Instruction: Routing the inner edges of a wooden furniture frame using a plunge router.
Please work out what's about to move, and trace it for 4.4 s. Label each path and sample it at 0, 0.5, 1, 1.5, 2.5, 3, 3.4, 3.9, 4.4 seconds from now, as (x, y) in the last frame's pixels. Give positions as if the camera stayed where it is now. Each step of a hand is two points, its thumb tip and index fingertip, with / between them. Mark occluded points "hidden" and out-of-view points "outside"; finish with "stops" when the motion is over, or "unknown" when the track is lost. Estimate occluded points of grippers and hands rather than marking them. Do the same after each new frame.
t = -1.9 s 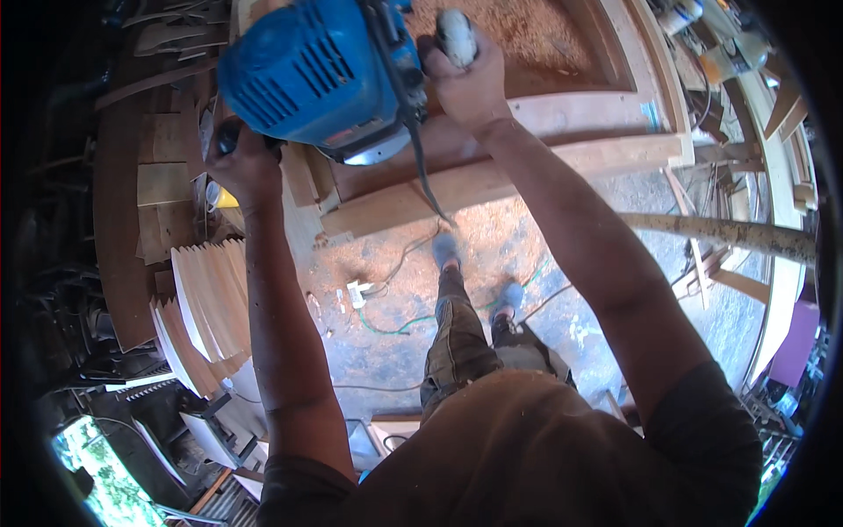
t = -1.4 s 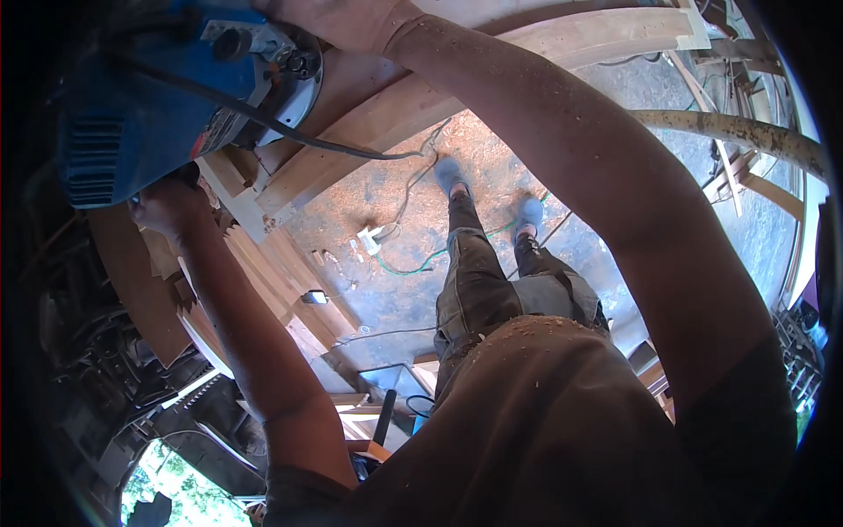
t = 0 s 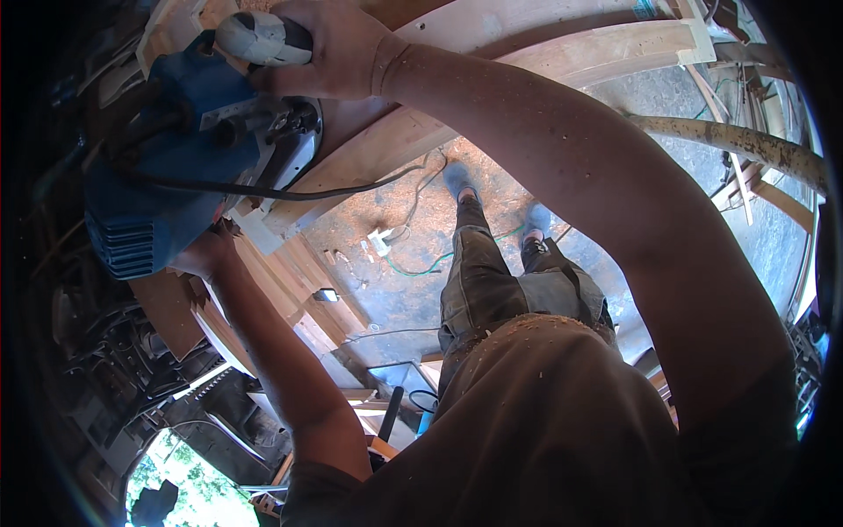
blue plunge router: (191, 158) (180, 150) (181, 134) (231, 91) (210, 62) (202, 42) (186, 34) (183, 30) (180, 11)
left hand: (204, 197)/(167, 208) (198, 195)/(154, 204) (181, 179)/(172, 186) (184, 150)/(177, 157) (136, 127)/(138, 127) (146, 116)/(148, 118) (136, 105)/(139, 106) (131, 88)/(131, 83) (123, 67)/(124, 66)
right hand: (256, 85)/(261, 41) (246, 71)/(263, 34) (242, 53)/(265, 23) (269, 19)/(288, 7) outside outside outside outside outside

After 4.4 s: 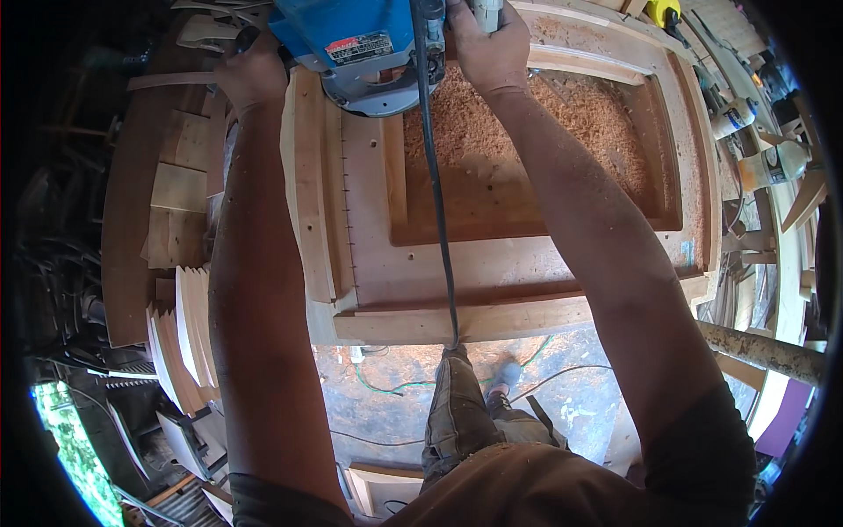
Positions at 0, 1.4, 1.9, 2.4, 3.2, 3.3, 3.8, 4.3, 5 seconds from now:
blue plunge router: (362, 40) (348, 115) (351, 188) (338, 190) (345, 59) (349, 50) (351, 41) (356, 54) (346, 187)
left hand: (268, 37)/(267, 36) (260, 140)/(264, 140) (260, 215)/(268, 203) (263, 225)/(263, 220) (265, 61)/(267, 60) (266, 47)/(269, 46) (264, 32)/(260, 24) (268, 41)/(272, 32) (267, 203)/(267, 199)
right hand: (453, 3)/(464, 5) (459, 109)/(477, 111) (463, 183)/(481, 174) (459, 188)/(478, 169) (449, 26)/(464, 33) (449, 17)/(463, 23) (437, 19)/(456, 28) (449, 34)/(469, 44) (451, 191)/(476, 184)

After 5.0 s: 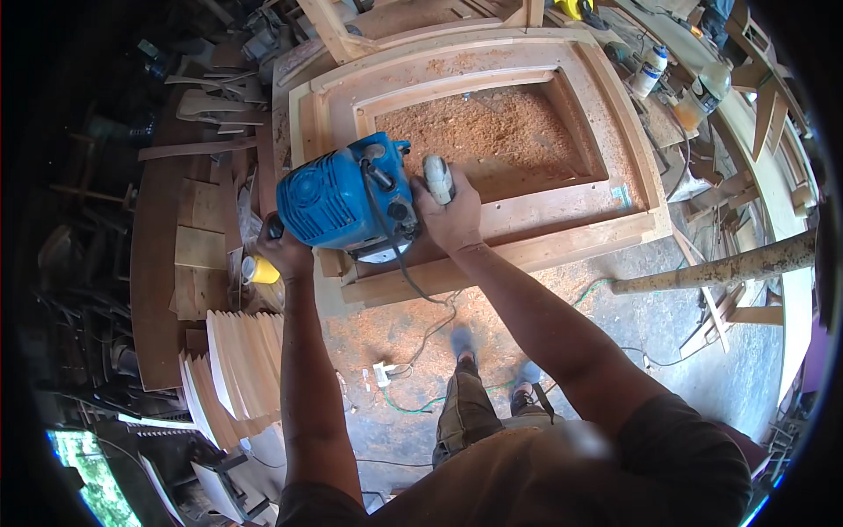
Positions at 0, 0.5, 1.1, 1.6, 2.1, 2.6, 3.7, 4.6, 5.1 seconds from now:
blue plunge router: (348, 198) (376, 199) (365, 135) (321, 106) (337, 105) (349, 110) (389, 89) (465, 67) (488, 65)
left hand: (294, 218)/(294, 216) (310, 224)/(309, 222) (305, 175)/(301, 173) (277, 159)/(275, 161) (281, 131)/(286, 131) (297, 128)/(304, 131) (349, 108)/(354, 110) (424, 86)/(428, 90) (460, 81)/(462, 85)
right hand: (415, 186)/(433, 181) (436, 187)/(447, 182) (416, 109)/(428, 96) (365, 70)/(371, 47) (373, 62)/(386, 61) (381, 67)/(385, 60) (413, 45)/(413, 64) (492, 27)/(491, 30) (507, 35)/(509, 33)

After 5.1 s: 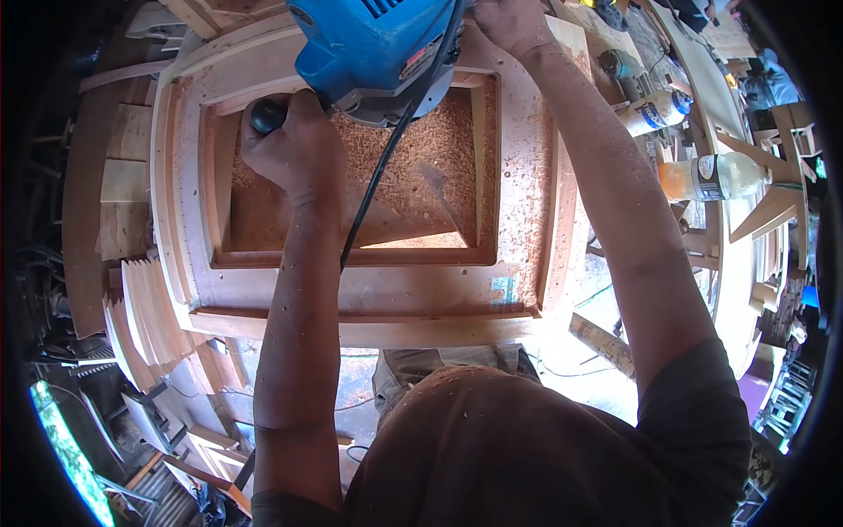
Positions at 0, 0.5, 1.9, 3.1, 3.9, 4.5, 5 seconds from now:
blue plunge router: (379, 53) (407, 51) (369, 35) (263, 66) (279, 60) (300, 50) (298, 50)
left hand: (297, 98)/(302, 102) (320, 95)/(322, 98) (284, 104)/(282, 103) (213, 139)/(216, 136) (219, 137)/(221, 134) (230, 134)/(232, 141) (230, 132)/(233, 139)
right hand: (444, 3)/outside (476, 0)/outside (448, 8)/(470, 6) (464, 7)/(461, 4) (466, 9)/(473, 5) (470, 9)/(481, 8) (478, 3)/outside

